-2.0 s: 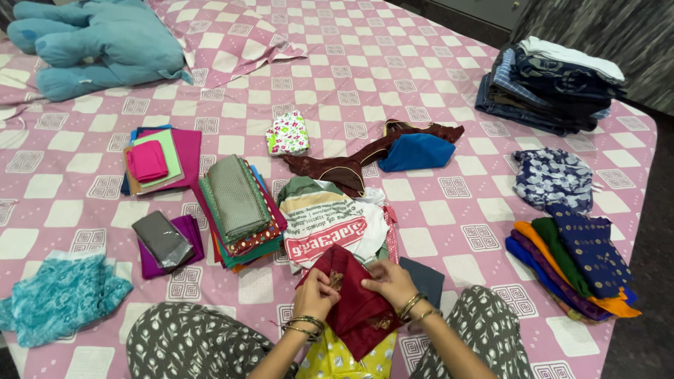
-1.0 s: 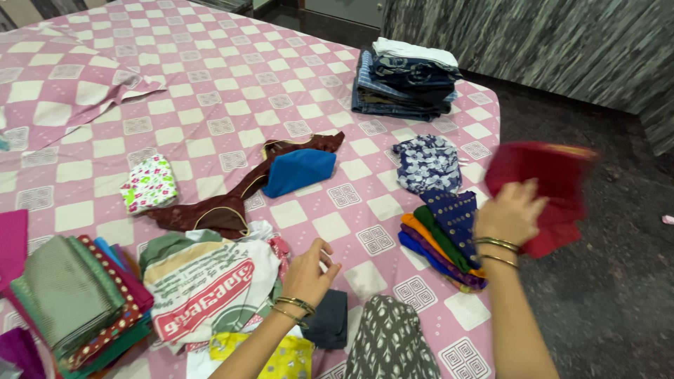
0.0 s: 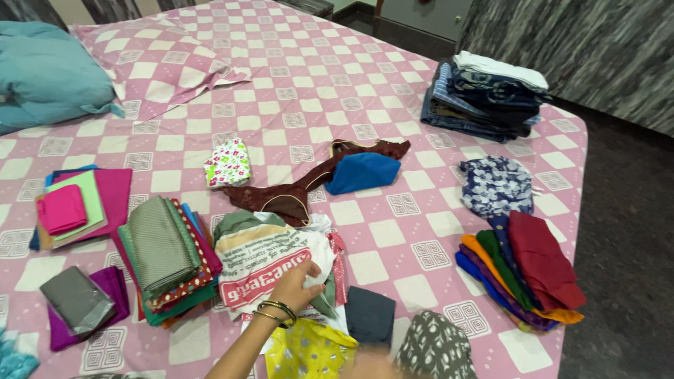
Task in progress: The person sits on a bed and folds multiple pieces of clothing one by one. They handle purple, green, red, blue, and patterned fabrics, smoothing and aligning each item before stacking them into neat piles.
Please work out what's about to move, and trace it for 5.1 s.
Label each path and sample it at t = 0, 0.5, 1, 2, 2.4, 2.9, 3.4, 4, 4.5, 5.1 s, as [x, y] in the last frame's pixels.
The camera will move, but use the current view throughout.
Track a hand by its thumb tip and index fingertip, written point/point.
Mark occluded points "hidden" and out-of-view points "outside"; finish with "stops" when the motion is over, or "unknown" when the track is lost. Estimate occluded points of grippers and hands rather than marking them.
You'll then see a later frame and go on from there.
blue cloth: [363, 173] [363, 173] [365, 186] [300, 270] [303, 280] [299, 304] [306, 296] [319, 305] [315, 308] [326, 305]
left hand: [322, 287]/[317, 272] [318, 284]/[297, 232] [318, 287]/[297, 232] [240, 256]/[281, 247] [248, 264]/[275, 263] [238, 289]/[283, 288] [241, 293]/[264, 282] [282, 313]/[263, 288] [288, 288]/[250, 284] [318, 287]/[307, 278]
right hand: [348, 338]/[338, 330] [314, 251]/[303, 234] [359, 198]/[361, 174] [347, 287]/[355, 269] [340, 282]/[340, 263] [323, 275]/[323, 262] [351, 274]/[352, 266] [348, 308]/[356, 289] [342, 308]/[355, 292] [338, 306]/[353, 289]

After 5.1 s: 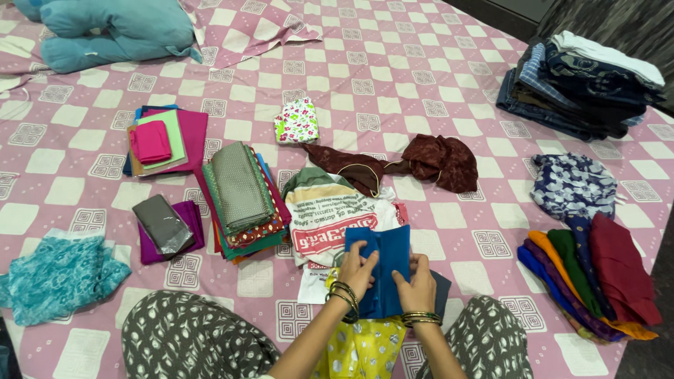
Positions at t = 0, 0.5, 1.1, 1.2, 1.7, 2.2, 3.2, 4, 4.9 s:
blue cloth: [379, 271] [359, 276] [344, 286] [344, 280] [282, 328] [194, 372] [3, 172] [127, 125] [118, 134]
left hand: [377, 252]/[364, 241] [340, 270]/[334, 266] [348, 244]/[350, 238] [344, 237]/[346, 234] [363, 283]/[326, 214] [317, 249]/[317, 224] [206, 189]/[199, 181] [242, 197]/[227, 193] [169, 222]/[145, 235]
right hand: [394, 273]/[410, 260] [353, 279]/[359, 262] [376, 272]/[384, 257] [381, 264]/[375, 259] [355, 252]/[345, 239] [324, 266]/[334, 230] [231, 214]/[240, 177] [220, 175]/[228, 148] [233, 201]/[221, 180]

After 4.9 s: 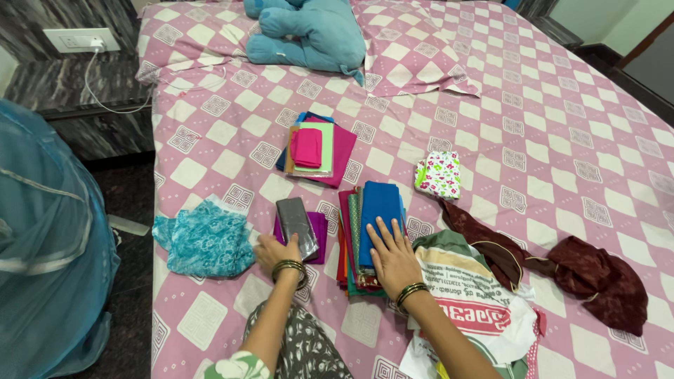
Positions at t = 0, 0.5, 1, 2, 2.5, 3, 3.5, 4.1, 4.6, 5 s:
maroon blouse with gold trim: [558, 267] [558, 267] [558, 267] [558, 267] [558, 267] [558, 267] [558, 267] [558, 267] [609, 355] [612, 368]
purple cloth with grey plastic-wrapped fabric: [298, 230] [303, 221] [373, 215] [377, 218] [383, 222] [380, 218] [392, 229] stops
white and green printed bag: [472, 305] [472, 305] [472, 305] [472, 305] [472, 305] [472, 305] [472, 305] [482, 328] [469, 334] [497, 334]
left hand: [296, 236]/[272, 239] [308, 225]/[296, 217] [376, 221]/[363, 208] [359, 233]/[353, 220] [358, 232]/[348, 219] [356, 236]/[342, 214] [380, 263]/[362, 235] [464, 333]/[463, 315] [440, 339]/[408, 296] [488, 341]/[486, 327]
right hand: [373, 251]/[369, 225] [371, 253]/[368, 227] [371, 260]/[375, 260] [381, 231]/[388, 208] [391, 238]/[394, 220] [383, 244]/[384, 221] [418, 302]/[428, 278] [501, 287]/[510, 273] outside outside/[537, 376]

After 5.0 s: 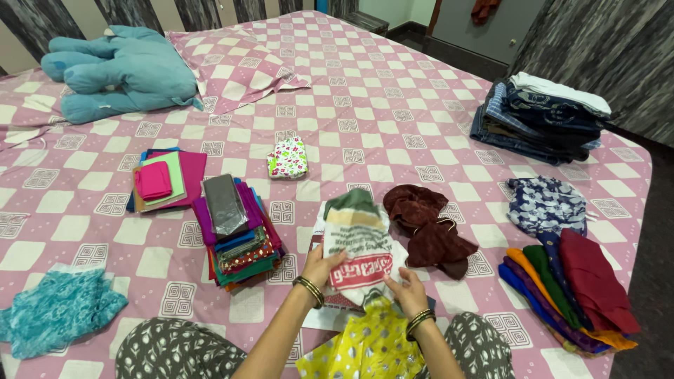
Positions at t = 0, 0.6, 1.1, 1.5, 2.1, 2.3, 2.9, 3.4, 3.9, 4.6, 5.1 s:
white and green printed bag: [358, 251] [356, 237] [358, 248] [376, 227] [397, 197] [391, 201] stops
white Rajendra Handlooms bag: [324, 314] [324, 314] [324, 314] [343, 281] [318, 210] [331, 206] [313, 198] [272, 245] [62, 207] [129, 286] [129, 286]
pink dotted bag: [337, 301] [337, 301] [337, 301] [345, 254] [336, 218] [344, 242] hidden hidden [296, 244] stops
yellow polka-dot bag: [366, 342] [366, 342] [366, 342] [366, 342] [366, 342] [366, 342] [366, 342] [366, 342] [366, 342] [366, 342] [356, 312]
left hand: [342, 256]/[341, 248] [329, 238]/[336, 241] [321, 287]/[313, 284] [323, 244]/[328, 242] [303, 211]/[308, 209] [314, 207]/[325, 208] [252, 209]/[281, 197] [240, 239]/[244, 226] outside [243, 285]/[245, 280] [311, 333]/[316, 325]
right hand: [389, 276]/[402, 268] [385, 259]/[385, 248] [396, 268]/[413, 261] [408, 248]/[412, 248] [392, 238]/[398, 241] [374, 252]/[377, 246] [394, 208]/[385, 204] [306, 233]/[306, 219] [129, 195]/[118, 184] [320, 286]/[315, 279] [380, 261]/[376, 262]

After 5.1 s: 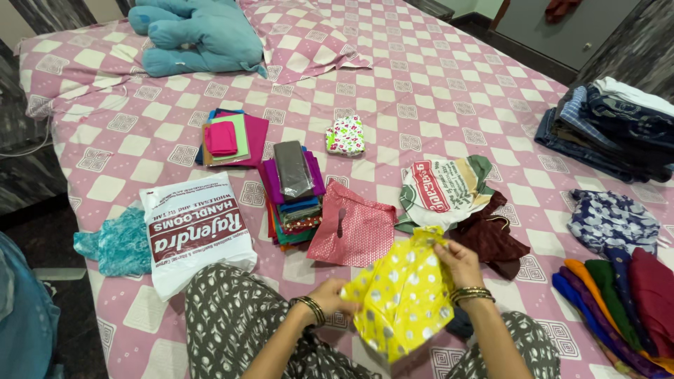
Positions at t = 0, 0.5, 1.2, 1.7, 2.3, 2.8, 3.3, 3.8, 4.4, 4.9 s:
yellow polka-dot bag: [402, 295] [375, 255] [381, 272] [378, 294] [376, 275] [371, 263] [377, 272] [370, 281] [371, 275] [381, 315]
left hand: [359, 306]/[362, 300] [318, 239]/[325, 234] [324, 276]/[314, 267] [336, 314]/[342, 265] [328, 292]/[311, 291] [314, 281]/[310, 289] [333, 278]/[336, 257] [354, 329]/[362, 261] [345, 284]/[347, 253] [328, 288]/[351, 286]
right hand: [437, 249]/[431, 250] [447, 265]/[442, 256] [439, 260]/[424, 262] [419, 277]/[410, 281] [426, 277]/[432, 287] [419, 276]/[423, 284] [459, 265]/[460, 257] [381, 269]/[396, 244] [363, 323]/[361, 291] [413, 320]/[402, 316]

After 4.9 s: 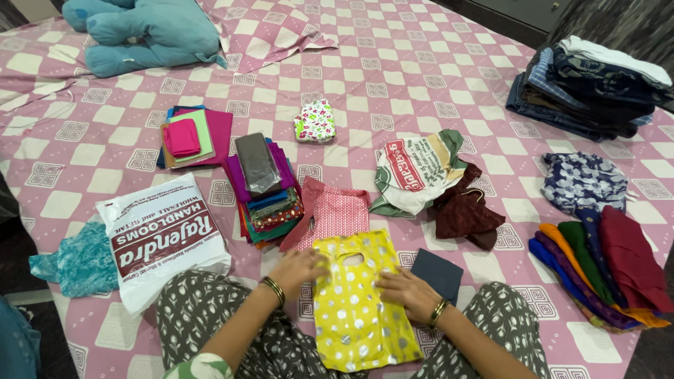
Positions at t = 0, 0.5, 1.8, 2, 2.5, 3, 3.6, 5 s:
yellow polka-dot bag: [361, 300] [360, 251] [348, 257] [353, 255] [354, 267] [354, 259] [363, 246] [382, 254]
left hand: [305, 280]/[328, 275] [326, 271]/[323, 279] [338, 255]/[337, 239] [326, 246]/[333, 233] [327, 248]/[331, 248] [344, 262]/[329, 229] [336, 243]/[348, 242] [357, 299]/[372, 275]
right hand: [394, 302]/[383, 299] [390, 264]/[392, 271] [372, 252]/[370, 238] [377, 254]/[374, 241] [382, 259]/[377, 256] [392, 244]/[379, 239] [370, 268]/[369, 261] [366, 242]/[379, 218]

